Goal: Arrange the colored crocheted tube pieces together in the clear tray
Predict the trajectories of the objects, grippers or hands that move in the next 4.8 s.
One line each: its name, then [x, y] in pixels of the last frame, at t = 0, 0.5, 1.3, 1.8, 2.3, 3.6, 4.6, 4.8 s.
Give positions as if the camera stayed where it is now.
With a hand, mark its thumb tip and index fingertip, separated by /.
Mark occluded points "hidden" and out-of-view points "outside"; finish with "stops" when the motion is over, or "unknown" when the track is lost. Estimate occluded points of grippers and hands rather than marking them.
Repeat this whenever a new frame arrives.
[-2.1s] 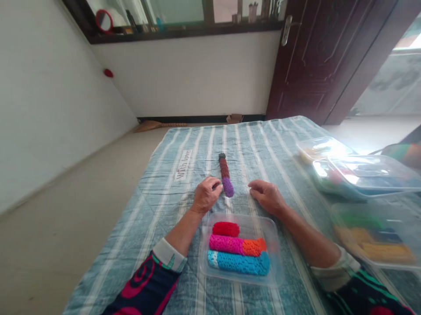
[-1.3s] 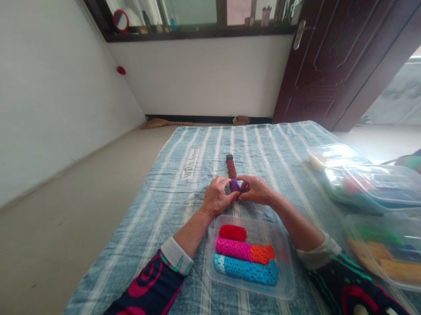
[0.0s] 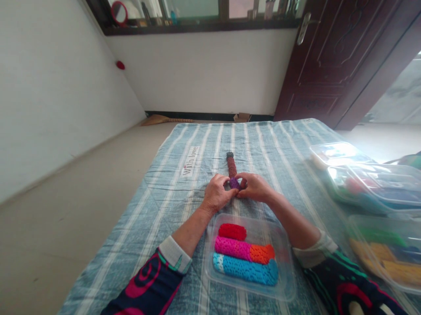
purple crocheted tube piece: [234, 184] [235, 184] [239, 188] [239, 189] [247, 192] hidden [249, 234] [248, 234]
left hand: [236, 190]/[232, 183] [235, 191]/[231, 183] [240, 193]/[234, 190] [242, 197]/[234, 193] stops
right hand: [238, 196]/[234, 183] [239, 195]/[235, 181] [238, 193]/[236, 189] [239, 197]/[236, 192] [247, 198]/[246, 192] [251, 242]/[251, 245] [265, 238]/[258, 241] [263, 238]/[258, 243]

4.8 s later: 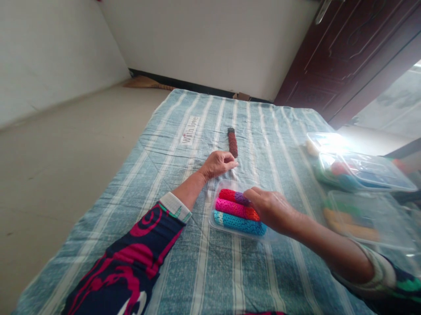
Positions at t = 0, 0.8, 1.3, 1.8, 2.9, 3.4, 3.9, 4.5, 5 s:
right hand: [256, 202]/[250, 206] [257, 198]/[253, 202] [260, 205]/[257, 210] [262, 213]/[254, 218] [268, 212]/[257, 215] [266, 213]/[257, 218] [266, 214]/[256, 219] [265, 215]/[255, 219] [262, 215]/[254, 219]

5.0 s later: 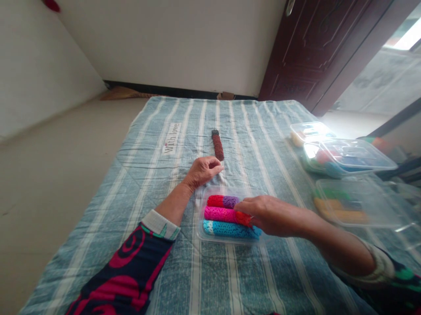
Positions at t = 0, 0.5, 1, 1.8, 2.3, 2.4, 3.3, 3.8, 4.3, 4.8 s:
left hand: [223, 167]/[221, 170] [223, 168]/[221, 170] [216, 171]/[213, 177] [239, 222]/[240, 223] [240, 223]/[241, 224] [240, 224]/[243, 225] [262, 270]/[266, 245] [260, 266]/[269, 247] [260, 263]/[268, 247] [261, 262]/[268, 246]
right hand: [254, 218]/[245, 224] [255, 219]/[246, 224] [254, 220]/[249, 224] [257, 233]/[243, 224] [257, 231]/[245, 225] [258, 231]/[243, 224] [255, 219]/[249, 226] [252, 216]/[248, 222] [253, 216]/[252, 222] [250, 214]/[247, 219]

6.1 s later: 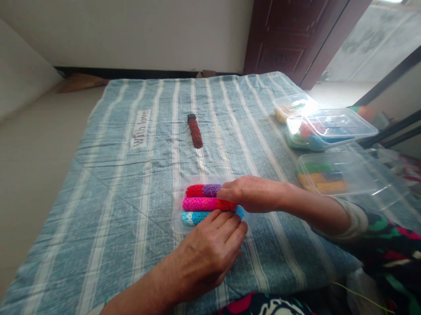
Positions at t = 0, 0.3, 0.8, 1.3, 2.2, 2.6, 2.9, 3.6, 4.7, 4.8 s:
orange crocheted tube piece: [226, 206] [226, 206] [226, 206] [226, 207] [226, 204] [226, 204] [226, 204] [222, 203] [224, 198] [223, 197]
left hand: [242, 243]/[249, 234] [242, 246]/[251, 234] [240, 245]/[252, 231] [239, 248]/[248, 236] [236, 248]/[237, 225] [235, 246]/[236, 228] [235, 245]/[236, 228] [231, 236]/[234, 224] [231, 239]/[232, 221] [230, 240]/[231, 221]
right hand: [231, 201]/[229, 207] [231, 202]/[228, 209] [230, 201]/[228, 207] [231, 202]/[228, 206] [228, 202]/[227, 205] [229, 204]/[218, 203] [227, 206]/[218, 205] [224, 202]/[222, 206] [234, 212]/[241, 216] [238, 211]/[238, 214]

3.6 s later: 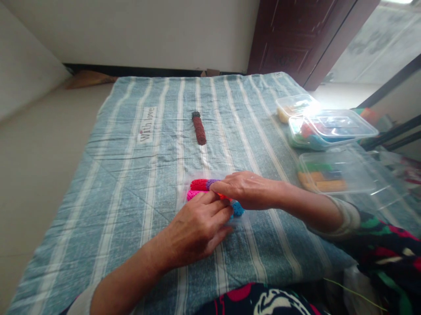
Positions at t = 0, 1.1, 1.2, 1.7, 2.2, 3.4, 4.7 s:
right hand: [226, 196]/[224, 200] [235, 206]/[241, 210] [238, 205]/[239, 208] [240, 204]/[240, 214] [241, 205]/[234, 215] [230, 190]/[223, 191] [231, 192]/[220, 193]

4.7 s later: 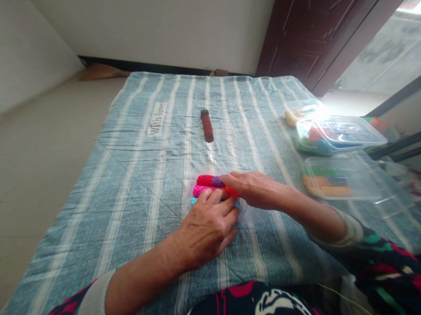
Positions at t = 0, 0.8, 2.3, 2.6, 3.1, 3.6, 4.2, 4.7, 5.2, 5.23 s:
left hand: [236, 230]/[238, 215] [237, 230]/[237, 215] [238, 225]/[236, 217] [239, 224]/[237, 218] [239, 223]/[236, 217] [238, 225]/[237, 217] [238, 224]/[236, 217] [237, 218]/[236, 216] [235, 212]/[235, 212] [235, 211]/[234, 210]
right hand: [235, 189]/[224, 190] [233, 190]/[227, 192] [235, 191]/[222, 193] [234, 191]/[222, 193] [239, 187]/[228, 191] [231, 188]/[224, 183] [232, 186]/[231, 185] [237, 184]/[236, 189] [247, 183]/[247, 191] [245, 183]/[246, 191]

